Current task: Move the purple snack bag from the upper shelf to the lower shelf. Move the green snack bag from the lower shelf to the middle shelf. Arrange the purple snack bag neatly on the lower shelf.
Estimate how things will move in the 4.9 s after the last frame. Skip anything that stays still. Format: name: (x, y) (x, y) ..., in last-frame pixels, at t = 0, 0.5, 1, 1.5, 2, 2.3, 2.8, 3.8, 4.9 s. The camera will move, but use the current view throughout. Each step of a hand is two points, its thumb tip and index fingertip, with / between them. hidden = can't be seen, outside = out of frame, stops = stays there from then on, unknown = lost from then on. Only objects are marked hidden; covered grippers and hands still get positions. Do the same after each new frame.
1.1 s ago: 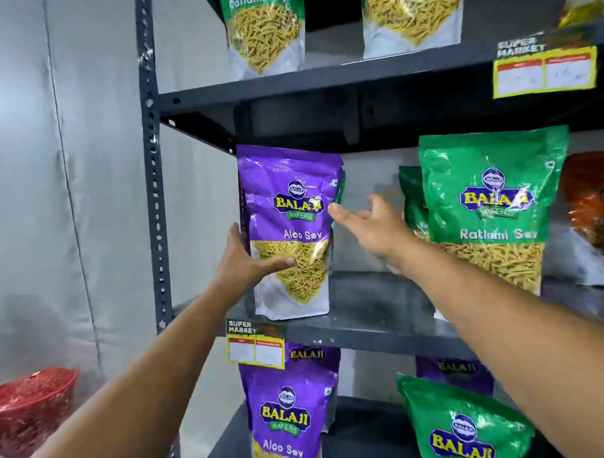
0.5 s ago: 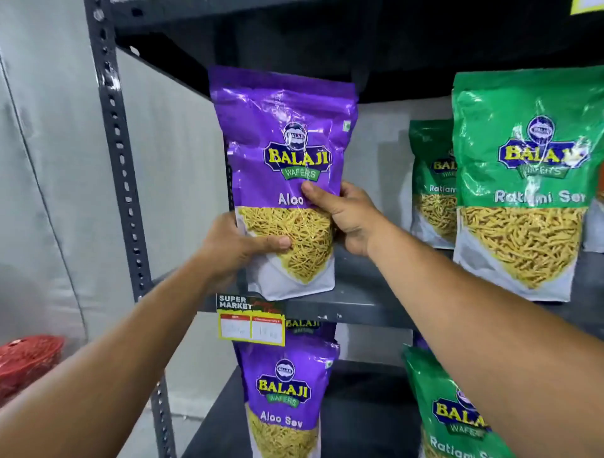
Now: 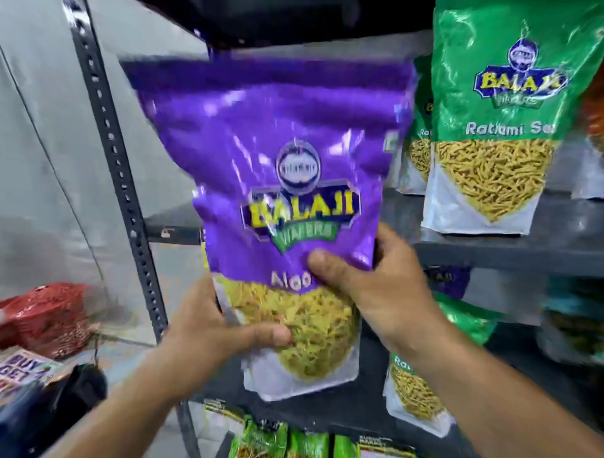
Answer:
purple Aloo Sev snack bag: (288, 227) (329, 358) (331, 347) stops
green Ratlami Sev snack bag: (436, 364) (436, 364) (436, 364) (436, 364) (482, 367) (497, 384) (478, 368) (304, 118) (300, 135)
left hand: (294, 361)/(291, 313) (348, 416)/(317, 385) (351, 389)/(315, 368) outside/(379, 406) (448, 440)/(415, 391) outside/(411, 406) outside/(343, 391) (312, 207)/(277, 174) (333, 415)/(320, 378)
right hand: (306, 287)/(322, 244) (341, 368)/(344, 348) (346, 353)/(343, 347) (479, 443)/(493, 433) (444, 361)/(444, 348) (465, 371)/(453, 355) (445, 339)/(425, 318) (324, 109)/(325, 116) (354, 338)/(354, 321)

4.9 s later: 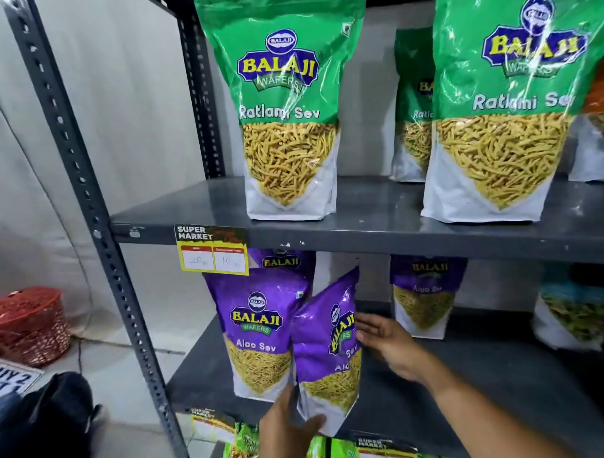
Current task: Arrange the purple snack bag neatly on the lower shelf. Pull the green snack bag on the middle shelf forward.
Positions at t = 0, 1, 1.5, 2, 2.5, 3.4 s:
purple Aloo Sev snack bag: (327, 351) (465, 343) (473, 343) (480, 358) stops
green Ratlami Sev snack bag: (285, 106) (285, 106) (285, 106) (285, 106) (285, 106) (240, 112)
left hand: (330, 421)/(315, 381) (427, 390)/(435, 372) (428, 398)/(442, 379) (410, 409)/(404, 372) (211, 209)/(190, 188) (166, 119)/(236, 138)
right hand: (349, 337)/(349, 318) (483, 340)/(486, 327) (484, 415)/(474, 372) (511, 431)/(513, 380) (377, 258)/(371, 209) (256, 198)/(275, 161)

